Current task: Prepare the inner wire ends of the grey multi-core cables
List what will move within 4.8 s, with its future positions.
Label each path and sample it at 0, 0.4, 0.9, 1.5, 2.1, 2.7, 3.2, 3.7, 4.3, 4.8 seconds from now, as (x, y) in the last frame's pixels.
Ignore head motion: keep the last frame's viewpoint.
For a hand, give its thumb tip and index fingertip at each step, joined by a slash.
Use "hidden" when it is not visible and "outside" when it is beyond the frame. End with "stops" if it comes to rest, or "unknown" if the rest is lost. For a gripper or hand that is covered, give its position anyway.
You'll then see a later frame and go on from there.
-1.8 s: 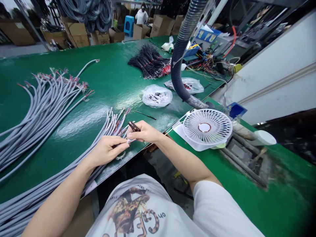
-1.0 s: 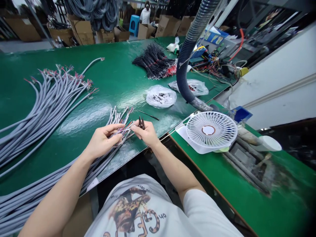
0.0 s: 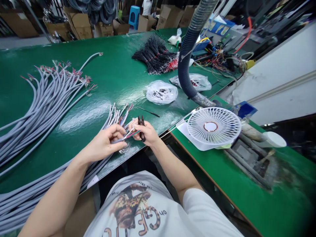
black thread snips: (142, 127) (140, 127) (128, 127) (133, 131) (132, 157) (132, 161) (133, 161) (140, 149) (170, 85) (133, 132)
grey multi-core cable: (88, 158) (83, 166) (88, 178) (86, 177) (88, 180) (86, 178) (87, 178) (87, 179) (91, 174) (90, 175)
left hand: (126, 143)/(124, 137) (127, 147)/(121, 149) (127, 158)/(117, 161) (123, 150)/(122, 153) (122, 157)/(119, 160) (120, 157)/(119, 161) (122, 157)/(119, 162) (121, 155)/(119, 160) (123, 155)/(124, 153) (120, 141)/(118, 139)
right hand: (133, 126)/(134, 129) (134, 131)/(133, 135) (122, 132)/(126, 133) (120, 141)/(125, 140) (137, 156)/(128, 155) (129, 164)/(122, 164) (128, 166)/(124, 167) (129, 158)/(126, 151) (169, 91)/(169, 89) (120, 140)/(126, 137)

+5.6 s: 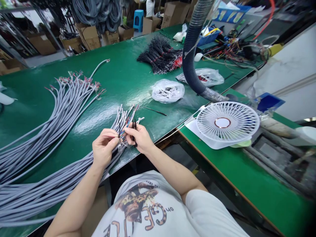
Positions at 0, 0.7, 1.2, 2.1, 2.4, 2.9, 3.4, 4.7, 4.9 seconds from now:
black thread snips: (134, 132) (134, 128) hidden hidden hidden hidden hidden (176, 89) (166, 98)
grey multi-core cable: (96, 169) (98, 170) (95, 170) (96, 167) (96, 167) (95, 167) (100, 161) stops
small black heat-shrink sleeve: hidden hidden (124, 130) (124, 136) (126, 138) (125, 135) (121, 129) hidden hidden
small white sleeve: hidden hidden hidden hidden hidden hidden hidden (168, 88) (159, 101)
left hand: (118, 138)/(116, 138) (125, 144)/(120, 128) (123, 141)/(122, 136) (125, 144)/(125, 136) (125, 147)/(127, 137) (123, 138)/(125, 136) (122, 129)/(121, 131) (125, 140)/(124, 140) (128, 144)/(127, 145)
right hand: (124, 128)/(127, 132) (123, 130)/(128, 132) (123, 126)/(122, 126) (129, 143)/(123, 138) (129, 145)/(124, 144) (126, 146)/(123, 141) (126, 143)/(122, 141) (169, 90)/(172, 89) (161, 101)/(160, 106)

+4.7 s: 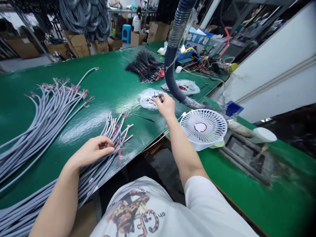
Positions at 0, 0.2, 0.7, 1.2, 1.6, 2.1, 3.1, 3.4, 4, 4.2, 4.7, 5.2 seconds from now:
black thread snips: (160, 98) (152, 106) (122, 135) (121, 135) (120, 129) (118, 137) (139, 130) (140, 129) (136, 129) (136, 126) (139, 129) (139, 129)
thin black pick tool: (144, 118) (144, 118) (144, 118) (144, 118) (144, 118) (144, 118) (144, 118) (144, 118) (144, 118) (144, 118) (142, 114) (127, 134)
grey multi-core cable: (86, 168) (87, 170) (83, 171) (80, 170) (80, 171) (79, 170) hidden hidden hidden hidden hidden hidden
grey multi-core cable: hidden hidden hidden hidden hidden hidden hidden (45, 171) (51, 169) (56, 165) (82, 159) (89, 160)
small white sleeve: (154, 97) (146, 109) (114, 142) (114, 141) (111, 134) (107, 140) hidden hidden hidden hidden hidden hidden
left hand: (114, 148)/(113, 148) (117, 153)/(116, 154) (115, 151)/(114, 152) (108, 142)/(108, 143) (109, 144)/(109, 145) (105, 142)/(105, 143) (63, 116)/(54, 109) (82, 162)/(82, 162) (66, 155)/(67, 156) (66, 143)/(73, 142) (112, 133)/(114, 137) (116, 135)/(119, 131)
right hand: (154, 99)/(157, 98) (147, 109)/(147, 113) (112, 140)/(122, 143) (111, 141)/(110, 135) (111, 131)/(112, 137) (106, 140)/(112, 142) (134, 130)/(135, 133) (134, 130)/(135, 133) (132, 130)/(132, 126) (135, 125)/(134, 122) (147, 118)/(143, 116) (131, 138)/(125, 134)

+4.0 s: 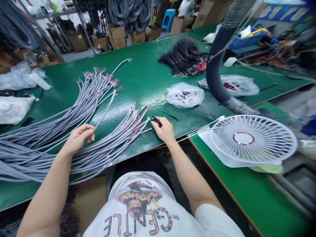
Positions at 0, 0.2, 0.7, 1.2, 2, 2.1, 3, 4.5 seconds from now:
thin black pick tool: (168, 115) (168, 115) (166, 109) (147, 124) (143, 127) (135, 136) (143, 127) (139, 125)
grey multi-core cable: (84, 137) (87, 134) (105, 135) (110, 138) (112, 138) (112, 137) (112, 138) (111, 134)
left hand: (94, 129)/(95, 131) (95, 119)/(100, 120) (133, 119)/(134, 124) (136, 123)/(139, 120) (137, 127)/(141, 125) (136, 124)/(140, 122) (137, 125)/(138, 123) (134, 120)/(133, 125)
right hand: (152, 122)/(153, 119) (156, 118)/(157, 115) (171, 113)/(167, 111) (150, 129)/(144, 124) (144, 129)/(139, 129) (137, 136)/(133, 137) (143, 127)/(139, 126) (140, 124)/(136, 124)

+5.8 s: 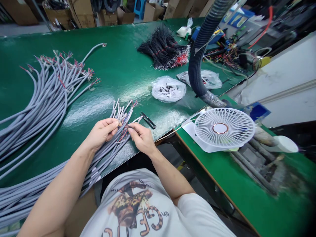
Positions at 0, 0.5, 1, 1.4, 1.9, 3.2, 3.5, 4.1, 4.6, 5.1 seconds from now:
thin black pick tool: (127, 126) (125, 133) (137, 128) (135, 128) (125, 137) (121, 127) (108, 138) (124, 125) (124, 125) (101, 163)
left hand: (121, 122)/(119, 126) (120, 121)/(121, 125) (122, 128)/(124, 124) (122, 129)/(123, 120) (122, 129)/(121, 114) (118, 125)/(120, 123) unknown
right hand: (129, 129)/(125, 128) (129, 139)/(121, 138) (140, 129)/(136, 128) (137, 130)/(133, 130) (126, 140)/(124, 142) (122, 128)/(119, 130) (112, 142)/(107, 140) (126, 128)/(121, 126) (126, 128)/(120, 126) (112, 154)/(104, 155)

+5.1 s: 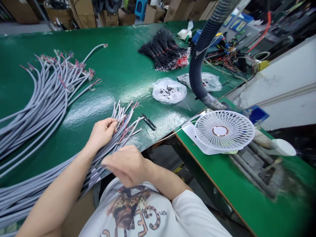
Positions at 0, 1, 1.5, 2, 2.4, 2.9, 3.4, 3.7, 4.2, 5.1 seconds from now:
thin black pick tool: (103, 165) (123, 126) (119, 129) (92, 211) (135, 126) (130, 127) (130, 127) (129, 126) (130, 133) (132, 127)
left hand: (118, 123)/(118, 128) (117, 121)/(117, 123) (121, 124)/(121, 122) (113, 121)/(115, 119) (120, 127)/(119, 134) (120, 128)/(120, 121) (120, 129)/(119, 119) (119, 130)/(117, 122) (120, 129)/(120, 128) (120, 128)/(128, 125)
right hand: (114, 156)/(105, 157) (125, 129)/(119, 129) (122, 130)/(117, 131) (103, 174)/(99, 171) (139, 129)/(135, 127) (134, 129)/(132, 131) (133, 129)/(131, 131) (130, 128)/(127, 129) (128, 133)/(126, 134) (130, 124)/(131, 125)

